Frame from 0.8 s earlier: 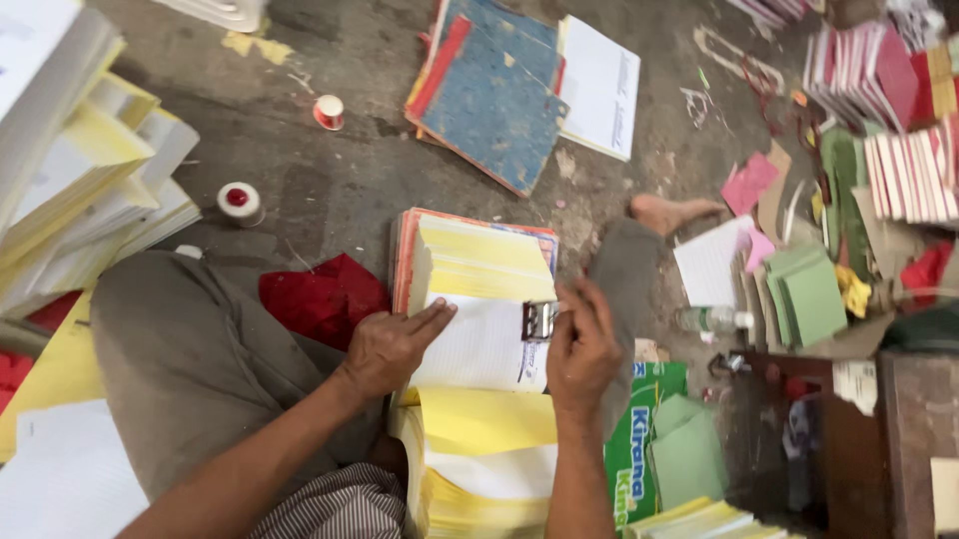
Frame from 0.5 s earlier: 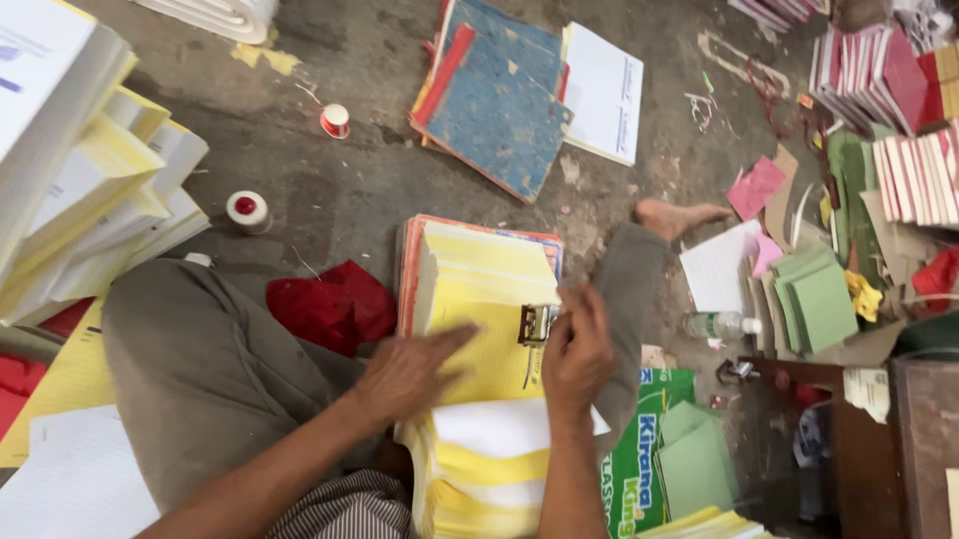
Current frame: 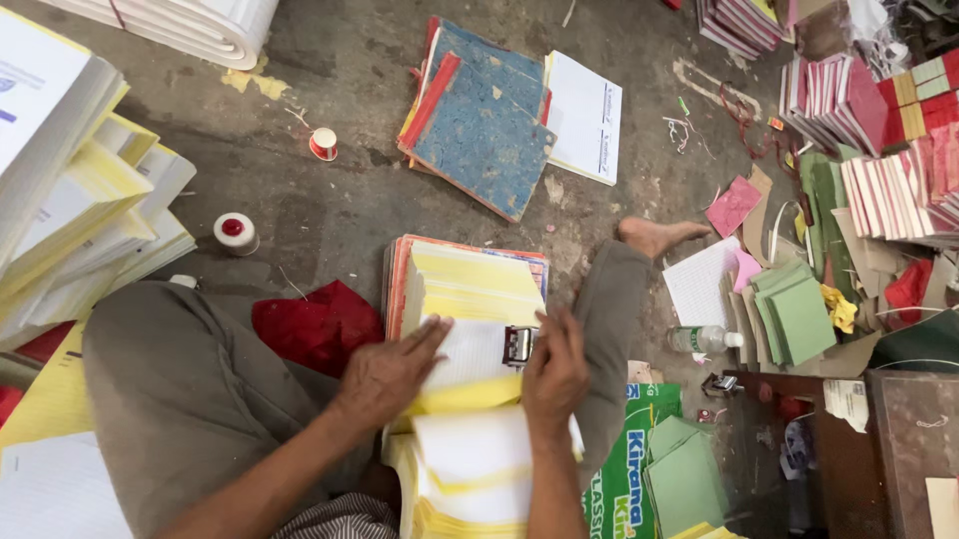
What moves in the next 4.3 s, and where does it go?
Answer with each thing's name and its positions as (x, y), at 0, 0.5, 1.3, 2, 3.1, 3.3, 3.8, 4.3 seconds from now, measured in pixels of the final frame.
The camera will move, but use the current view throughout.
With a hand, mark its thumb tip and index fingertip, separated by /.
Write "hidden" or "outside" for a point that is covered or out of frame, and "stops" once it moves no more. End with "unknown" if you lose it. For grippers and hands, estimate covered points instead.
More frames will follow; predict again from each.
metal numbering stamp: (520, 346) (519, 333) (528, 310) (524, 334) (535, 314) (523, 328) stops
stack of yellow and white pages: (469, 392) (468, 385) (468, 368) (471, 384) (465, 379) (472, 383) stops
left hand: (434, 371)/(451, 333) (432, 364)/(447, 327) (451, 405)/(465, 384) (417, 342)/(446, 313) (430, 372)/(455, 360) (451, 386)/(466, 344) (432, 359)/(448, 321) (436, 358)/(451, 319)
right hand: (550, 326)/(545, 301) (551, 317)/(543, 293) (564, 316)/(554, 295) (550, 324)/(542, 302) (577, 319)/(568, 298) (552, 313)/(545, 289) stops

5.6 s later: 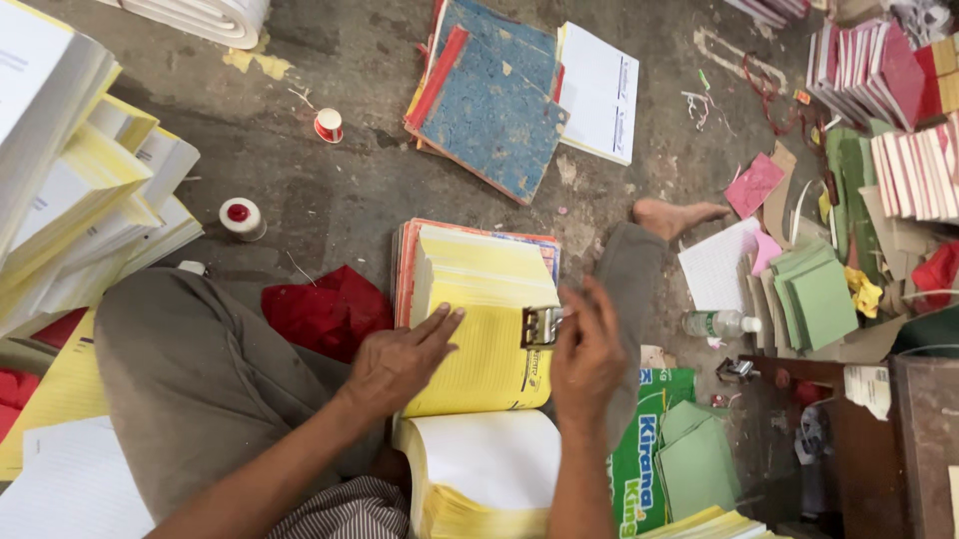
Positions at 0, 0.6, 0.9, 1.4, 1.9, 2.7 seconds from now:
metal numbering stamp: (542, 326) (522, 324) (533, 309) (531, 321) (532, 326) (542, 307)
left hand: (438, 361)/(454, 326) (417, 336)/(446, 306) (441, 405)/(477, 367) (449, 390)/(468, 354) (457, 397)/(474, 357) (439, 365)/(461, 352)
right hand: (569, 316)/(565, 292) (548, 309)/(539, 285) (570, 307)/(562, 283) (563, 312)/(557, 290) (560, 313)/(554, 291) (584, 315)/(574, 294)

